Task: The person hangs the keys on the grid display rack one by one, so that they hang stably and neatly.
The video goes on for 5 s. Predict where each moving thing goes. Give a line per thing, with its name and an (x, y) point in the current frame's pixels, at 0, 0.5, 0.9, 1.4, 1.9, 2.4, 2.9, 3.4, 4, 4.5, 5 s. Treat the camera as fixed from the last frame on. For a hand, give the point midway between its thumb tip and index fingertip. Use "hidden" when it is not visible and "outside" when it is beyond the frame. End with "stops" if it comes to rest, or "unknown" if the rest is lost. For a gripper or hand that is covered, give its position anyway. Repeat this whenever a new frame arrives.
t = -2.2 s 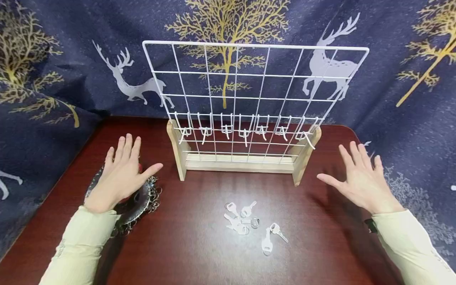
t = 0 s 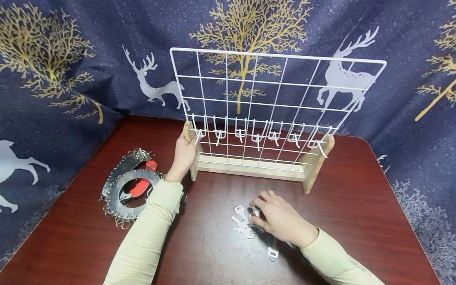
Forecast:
silver key: (240, 211) (240, 211) (237, 210) (237, 210) (236, 210) (234, 209) (224, 200) (215, 185) (203, 165) (196, 158) (198, 149)
right hand: (249, 214) (242, 212) (235, 207) (234, 210) (234, 211) (233, 209) (223, 201) (214, 180) (203, 161) (197, 154) (198, 148)

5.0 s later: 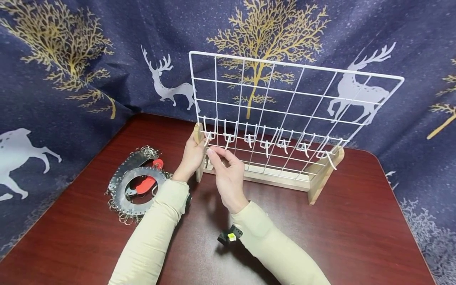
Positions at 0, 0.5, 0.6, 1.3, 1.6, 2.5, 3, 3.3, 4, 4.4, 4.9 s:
right hand: (208, 150) (207, 148) (206, 148) (207, 147) (211, 148) (233, 199) (253, 222) (256, 225) (255, 224) (253, 222) (254, 228)

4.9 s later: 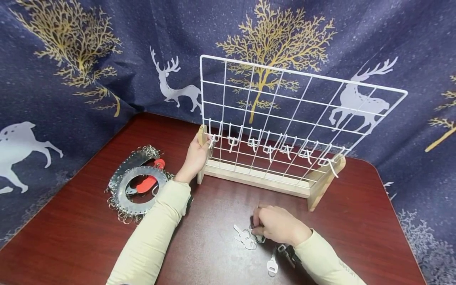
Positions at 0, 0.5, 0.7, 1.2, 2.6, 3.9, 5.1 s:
silver key: (252, 229) (251, 228) hidden hidden hidden (225, 188) (231, 164)
right hand: (254, 231) (253, 227) (252, 226) (252, 227) (252, 228) (229, 187) (231, 159)

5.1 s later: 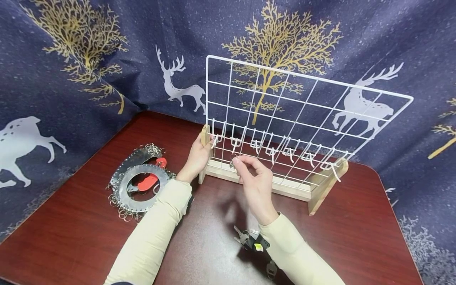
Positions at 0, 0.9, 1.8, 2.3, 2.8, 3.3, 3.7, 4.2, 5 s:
silver key: (233, 165) (233, 160) (234, 151) stops
right hand: (234, 160) (234, 157) (237, 167) (237, 202) (251, 229) (258, 236) (260, 236) (263, 236) (266, 236)

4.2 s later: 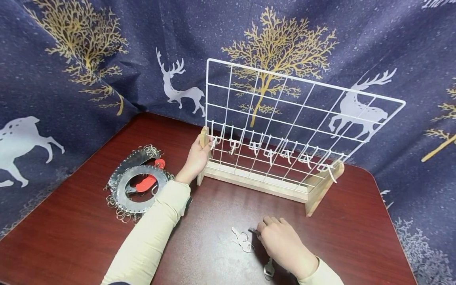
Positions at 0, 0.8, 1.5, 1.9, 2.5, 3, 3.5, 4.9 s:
silver key: (254, 232) (254, 230) (254, 231) (253, 234) (252, 233) (251, 232) (245, 236) (248, 183)
right hand: (261, 237) (264, 236) (262, 235) (260, 238) (262, 237) (261, 236) (251, 232) (251, 179)

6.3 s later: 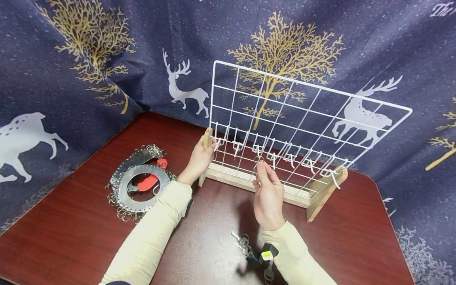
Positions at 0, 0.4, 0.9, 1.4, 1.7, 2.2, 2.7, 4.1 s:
right hand: (261, 164) (261, 163) (260, 167) (239, 197) (236, 226) (243, 242) stops

